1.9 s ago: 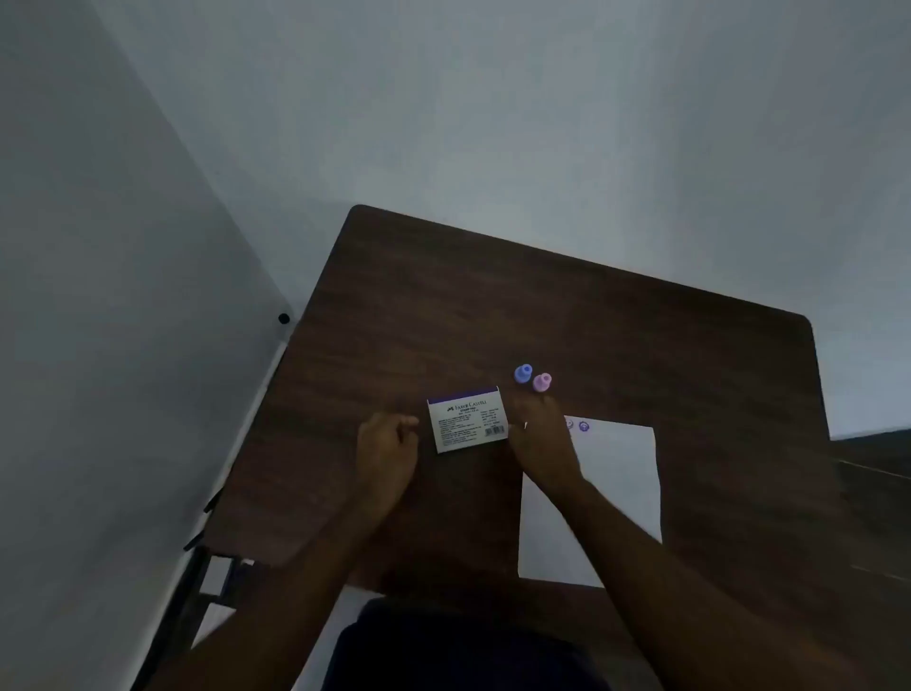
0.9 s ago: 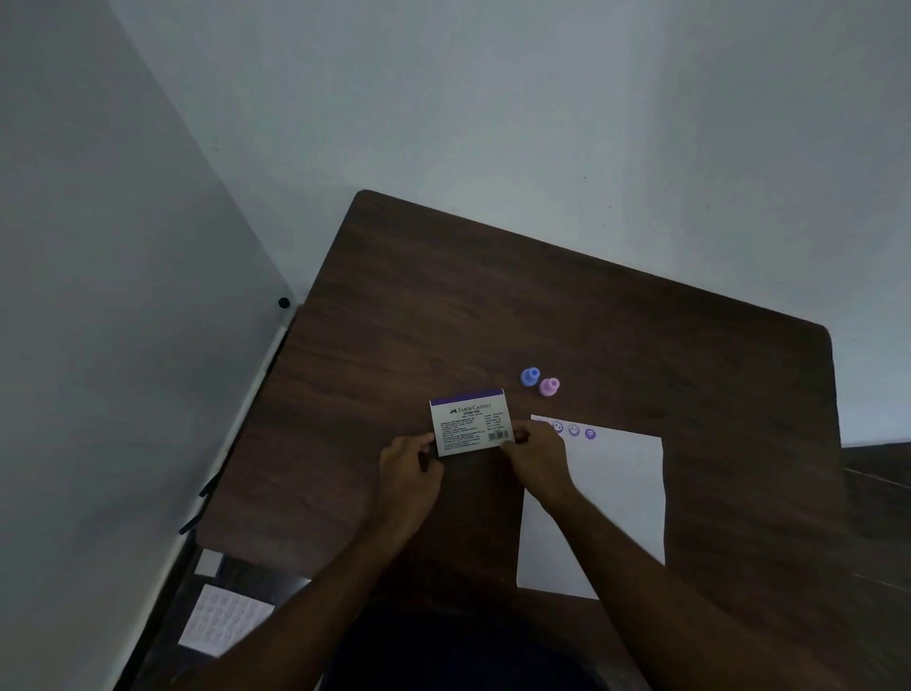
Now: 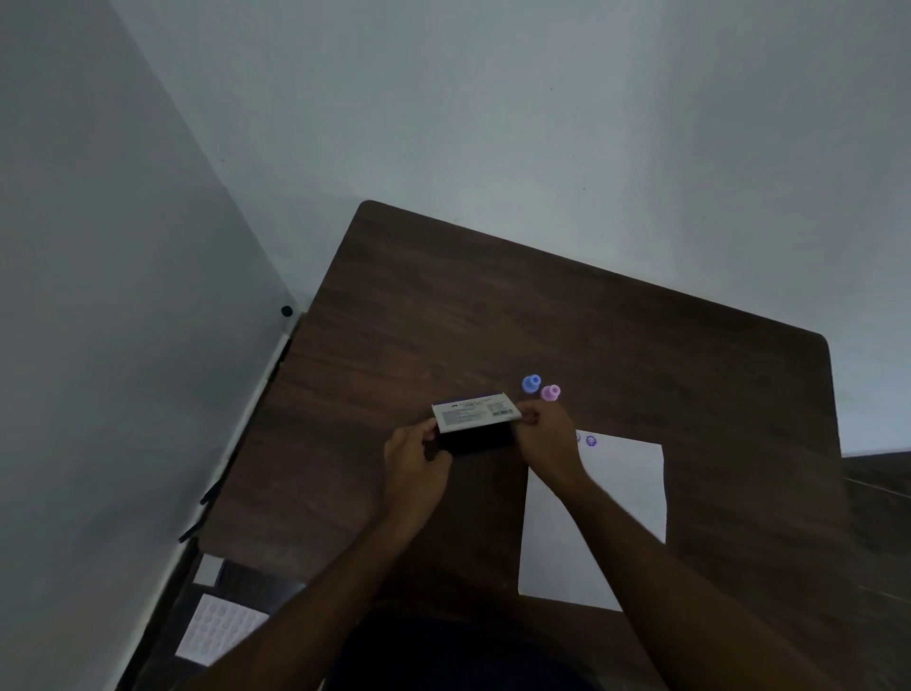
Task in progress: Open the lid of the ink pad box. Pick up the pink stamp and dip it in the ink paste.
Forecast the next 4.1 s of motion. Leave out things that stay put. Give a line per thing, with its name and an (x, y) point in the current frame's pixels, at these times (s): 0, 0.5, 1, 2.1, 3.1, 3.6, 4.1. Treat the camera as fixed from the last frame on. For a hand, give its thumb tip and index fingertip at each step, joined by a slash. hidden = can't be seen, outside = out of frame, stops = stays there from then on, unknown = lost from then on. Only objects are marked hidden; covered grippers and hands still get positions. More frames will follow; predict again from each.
ink pad box with white hinged lid: (475, 422) (471, 404) (468, 399) stops
left hand: (441, 451)/(438, 418) (439, 423)/(433, 387) (439, 415)/(429, 376) (435, 397)/(431, 375) (500, 402)/(513, 386) (522, 406)/(529, 396) (516, 403)/(522, 394)
right hand: (515, 421)/(506, 419) (510, 389)/(503, 384) (496, 386)/(492, 367) (489, 383)/(483, 382) (582, 387)/(580, 381) (554, 398)/(562, 408) (552, 387)/(552, 395)

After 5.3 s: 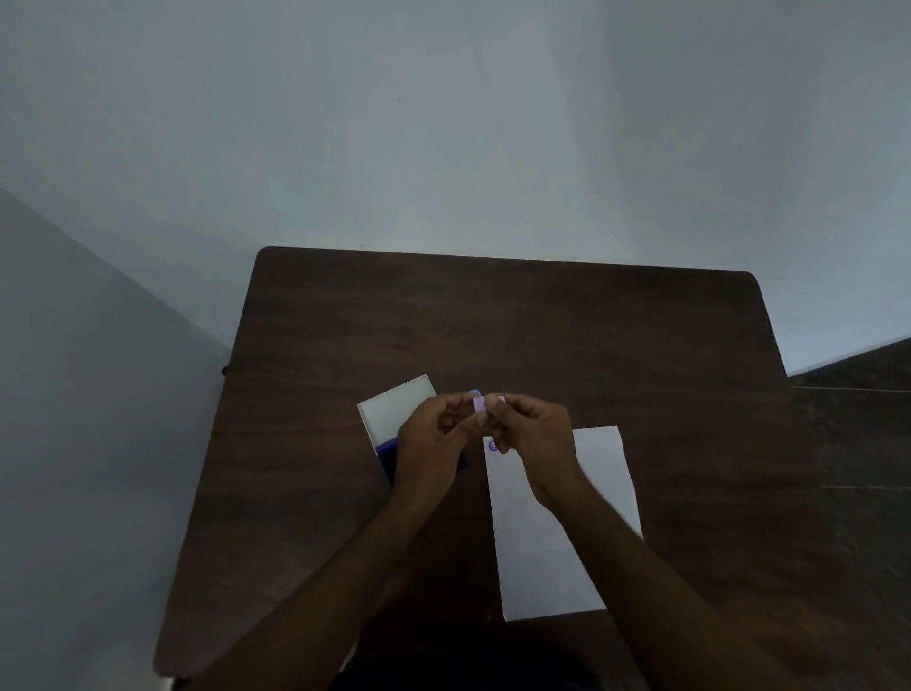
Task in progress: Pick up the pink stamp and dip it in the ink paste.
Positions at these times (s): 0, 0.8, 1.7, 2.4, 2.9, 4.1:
pink stamp: (490, 405) (438, 407) (419, 424) (450, 434) (489, 443) (481, 413)
pink stamp cap: (478, 405) (358, 487) (336, 525) stops
left hand: (479, 405)/(470, 398) (362, 502)/(351, 479) (341, 535)/(323, 523) (462, 470)/(426, 415) (493, 478)/(454, 420) (499, 435)/(461, 374)
right hand: (485, 401)/(483, 405) (440, 404)/(435, 412) (426, 421)/(414, 423) (456, 434)/(424, 419) (491, 454)/(444, 416) (487, 417)/(433, 385)

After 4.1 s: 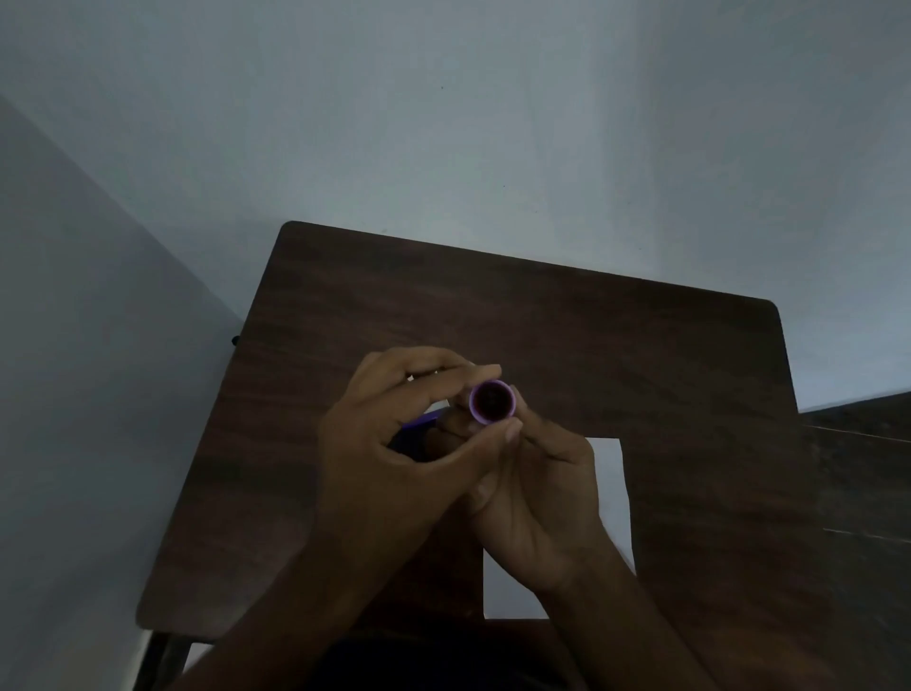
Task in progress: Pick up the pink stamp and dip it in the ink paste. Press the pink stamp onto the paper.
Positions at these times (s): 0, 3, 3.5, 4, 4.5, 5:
pink stamp: (492, 402) hidden hidden (421, 449) (495, 449) (559, 460)
left hand: (508, 425)/(475, 361) (407, 471)/(391, 421) (409, 479)/(389, 433) (425, 483)/(390, 420) (493, 481)/(468, 433) (540, 496)/(518, 446)

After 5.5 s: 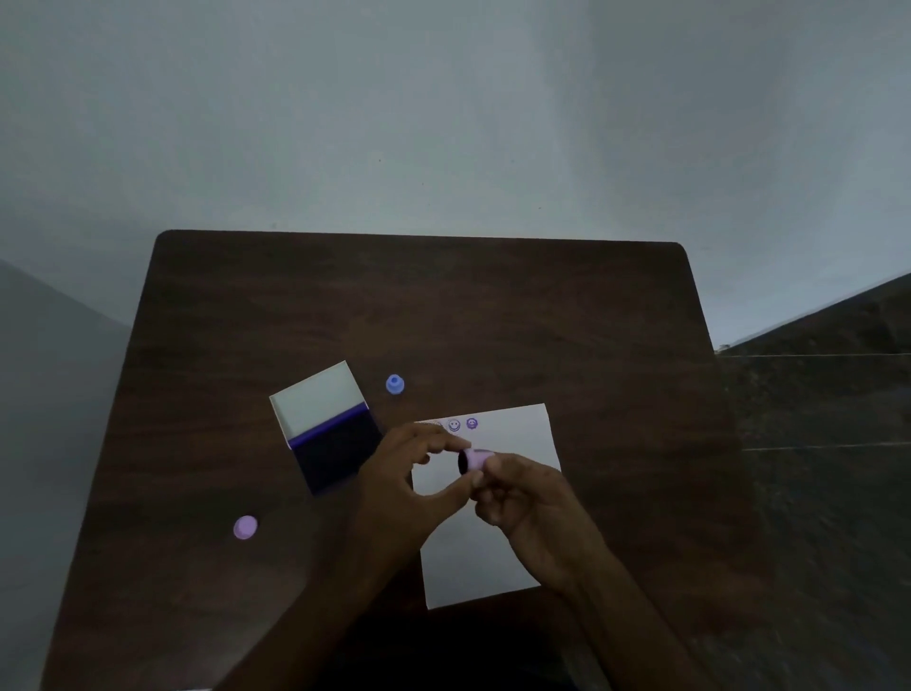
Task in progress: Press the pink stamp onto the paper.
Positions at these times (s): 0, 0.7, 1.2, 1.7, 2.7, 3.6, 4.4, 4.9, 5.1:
pink stamp: (475, 462) (499, 421) (491, 417) (491, 417) (483, 416) (484, 417) (515, 427) (423, 427) (390, 432)
left hand: (480, 480)/(468, 447) (482, 447)/(454, 418) (482, 435)/(453, 415) (484, 436)/(461, 418) (477, 444)/(461, 421) (474, 448)/(457, 426) (487, 431)/(474, 412) (377, 451)/(373, 425) (323, 468)/(323, 449)
right hand: (487, 458)/(464, 458) (494, 419)/(501, 426) (488, 420)/(494, 421) (486, 419)/(492, 422) (475, 432)/(477, 414) (468, 440)/(473, 413) (511, 427)/(512, 430) (429, 422)/(425, 420) (397, 431)/(386, 427)

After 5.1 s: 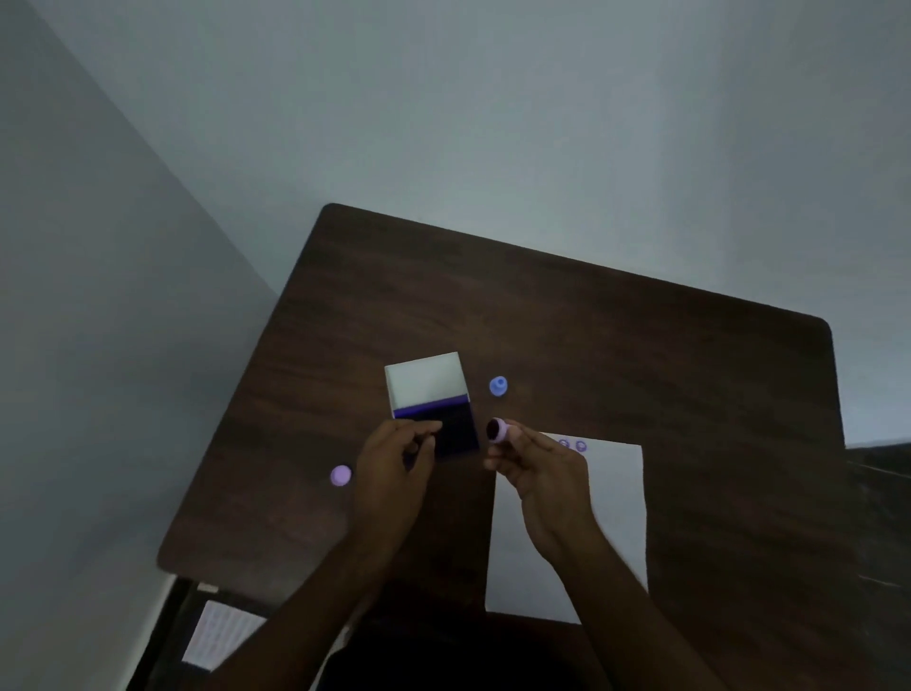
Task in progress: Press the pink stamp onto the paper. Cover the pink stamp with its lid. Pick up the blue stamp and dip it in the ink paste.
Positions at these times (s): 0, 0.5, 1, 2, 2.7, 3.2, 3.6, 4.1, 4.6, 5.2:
pink stamp: (500, 430) (420, 440) (407, 442) (385, 439) (380, 431) (389, 432) (437, 425) (524, 415) (531, 403) hidden
pink stamp cap: (340, 476) (336, 478) (332, 466) (357, 439) (377, 431) (386, 430) (431, 425) (513, 415) hidden hidden
left hand: (427, 445)/(432, 429) (343, 488)/(327, 457) (336, 468)/(330, 455) (358, 455)/(343, 418) (375, 455)/(363, 439) (387, 442)/(378, 413) (436, 435)/(431, 413) (494, 432)/(482, 412) (502, 415)/(494, 391) (489, 406)/(479, 382)
right hand: (507, 431)/(496, 425) (428, 441)/(421, 435) (415, 444)/(408, 437) (394, 442)/(386, 436) (383, 432)/(384, 427) (399, 432)/(390, 428) (441, 426)/(435, 422) (517, 412)/(523, 407) (530, 397)/(526, 410) (493, 388)/(509, 366)

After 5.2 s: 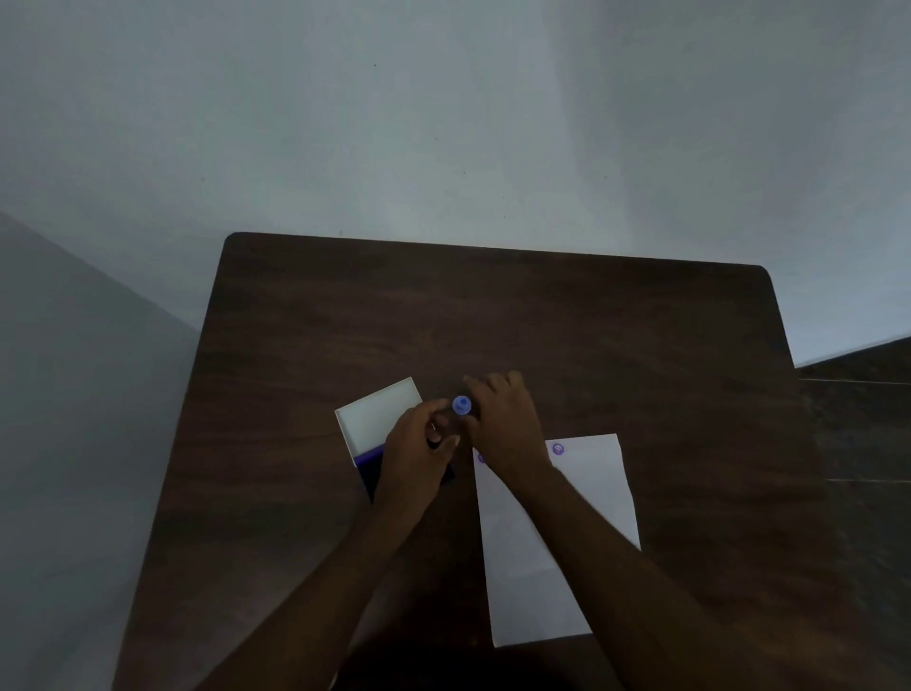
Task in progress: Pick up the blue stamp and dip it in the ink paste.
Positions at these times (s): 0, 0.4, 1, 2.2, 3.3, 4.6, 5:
blue stamp: (461, 405) (465, 401) (469, 420) (501, 455) (477, 453) (361, 504) (358, 507)
blue stamp cap with smiley sticker: hidden hidden (453, 420) (483, 454) (450, 448) (328, 531) (330, 527)
left hand: (454, 432)/(439, 406) (450, 434)/(434, 406) (457, 442)/(450, 412) (494, 472)/(473, 424) (456, 468)/(444, 425) (344, 542)/(329, 518) (344, 538)/(320, 505)
right hand: (454, 411)/(467, 382) (454, 416)/(458, 401) (471, 428)/(460, 412) (510, 455)/(479, 433) (496, 455)/(469, 437) (381, 504)/(349, 500) (377, 510)/(344, 503)

